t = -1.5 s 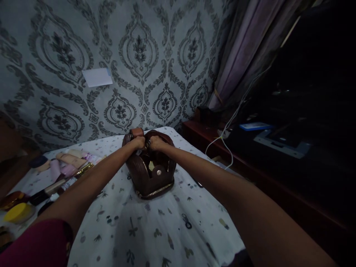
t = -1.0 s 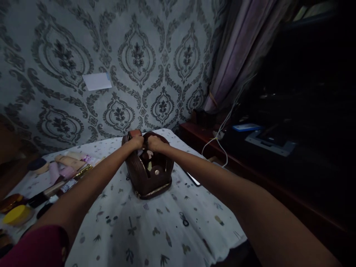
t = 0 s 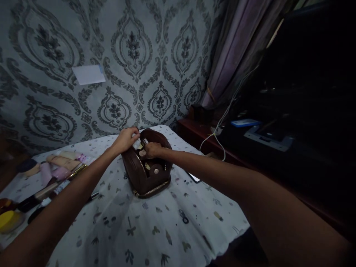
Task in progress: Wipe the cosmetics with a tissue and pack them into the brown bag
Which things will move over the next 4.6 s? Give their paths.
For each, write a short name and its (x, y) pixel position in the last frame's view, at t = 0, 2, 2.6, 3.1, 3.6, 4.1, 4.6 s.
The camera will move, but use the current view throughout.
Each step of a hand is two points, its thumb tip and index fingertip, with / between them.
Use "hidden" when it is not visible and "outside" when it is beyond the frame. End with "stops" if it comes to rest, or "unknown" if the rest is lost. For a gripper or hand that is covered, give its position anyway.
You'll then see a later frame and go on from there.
left hand: (139, 135)/(140, 137) (132, 161)/(134, 160) (141, 153)/(138, 148) (149, 145)/(149, 140) (139, 155)/(141, 154) stops

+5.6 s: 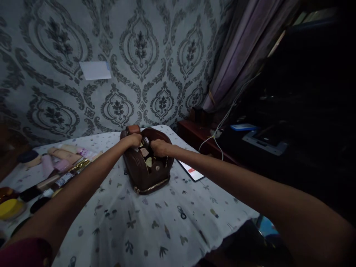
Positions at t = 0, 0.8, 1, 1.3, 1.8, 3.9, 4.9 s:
beige foundation bottle with black cap: (41, 187) (41, 187) (41, 187) (41, 187) (41, 187) (41, 187) (30, 191)
right hand: (156, 156)/(151, 150) (158, 162)/(146, 147) (154, 162)/(147, 147) (156, 163)/(147, 151) (155, 160)/(150, 155) (180, 182)/(189, 214) (53, 234)/(68, 233)

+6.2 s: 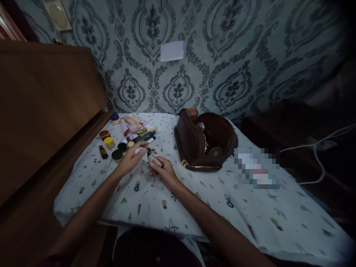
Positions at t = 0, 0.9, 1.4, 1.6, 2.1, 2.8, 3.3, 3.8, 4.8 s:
beige foundation bottle with black cap: (155, 160) (150, 167) (150, 163) (149, 167) (151, 169) (148, 169) (147, 169) (149, 171) (152, 165)
left hand: (147, 150)/(150, 145) (147, 153)/(147, 149) (144, 152)/(144, 146) (146, 154)/(144, 151) (149, 157)/(147, 151) (146, 152)/(147, 153) (144, 151)/(145, 153) (146, 154)/(146, 158) (143, 151)/(142, 144)
right hand: (149, 163)/(150, 164) (147, 171)/(146, 160) (152, 160)/(147, 164) (149, 161)/(146, 165) (149, 161)/(147, 165) (147, 161)/(145, 169) (146, 162)/(144, 169) (147, 162)/(146, 170) (152, 159)/(149, 162)

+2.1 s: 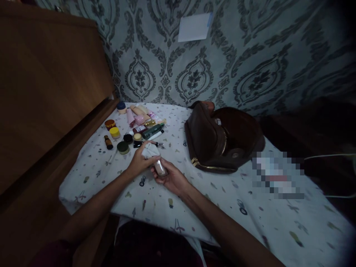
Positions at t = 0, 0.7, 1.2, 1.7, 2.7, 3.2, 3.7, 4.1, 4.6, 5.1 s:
beige foundation bottle with black cap: (159, 166) (156, 166) (155, 167) (157, 168) (161, 162) (167, 160) (164, 158) (165, 160) (163, 162) (168, 154)
crumpled white tissue: (150, 151) (145, 148) (142, 147) (144, 152) (151, 151) (158, 153) (145, 155) (150, 157) (153, 156) (178, 169)
left hand: (158, 153)/(155, 145) (155, 148)/(155, 148) (152, 146)/(153, 148) (154, 149)/(154, 153) (152, 146)/(150, 138) (162, 156)/(159, 147) (149, 154)/(152, 155) (145, 144)/(148, 155) (158, 154)/(158, 153) (174, 179)/(184, 176)
right hand: (158, 158)/(155, 162) (157, 158)/(152, 165) (155, 158)/(151, 165) (156, 158)/(154, 167) (162, 156)/(157, 158) (166, 152)/(166, 153) (165, 152)/(165, 151) (165, 152)/(164, 152) (162, 155)/(163, 151) (172, 147)/(169, 154)

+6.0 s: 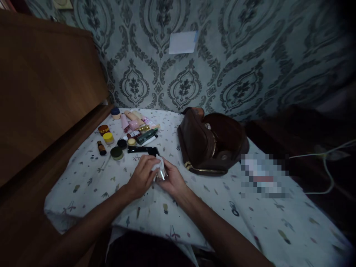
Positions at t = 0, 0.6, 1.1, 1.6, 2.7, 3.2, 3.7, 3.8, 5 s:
beige foundation bottle with black cap: (160, 168) (159, 168) (164, 158) (161, 169) hidden (164, 166) (166, 160) (166, 159) (162, 169)
crumpled white tissue: (159, 164) (150, 157) (168, 179) (153, 161) (163, 169) (159, 167) (167, 176) (168, 177) (158, 162)
left hand: (158, 168)/(162, 162) (150, 159)/(153, 153) (166, 180)/(173, 175) (152, 161)/(156, 156) (161, 173)/(166, 168) (157, 168)/(162, 162) (165, 177)/(170, 172) (166, 178)/(171, 174) (156, 162)/(160, 156)

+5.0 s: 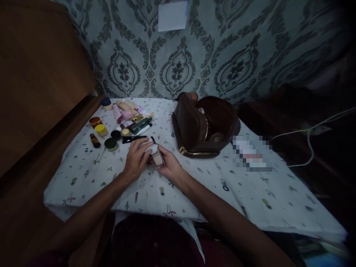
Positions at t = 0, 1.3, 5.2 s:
beige foundation bottle with black cap: (157, 156) (160, 144) hidden
right hand: (154, 142)/(153, 143) (163, 138)/(160, 135) (224, 125)/(212, 116)

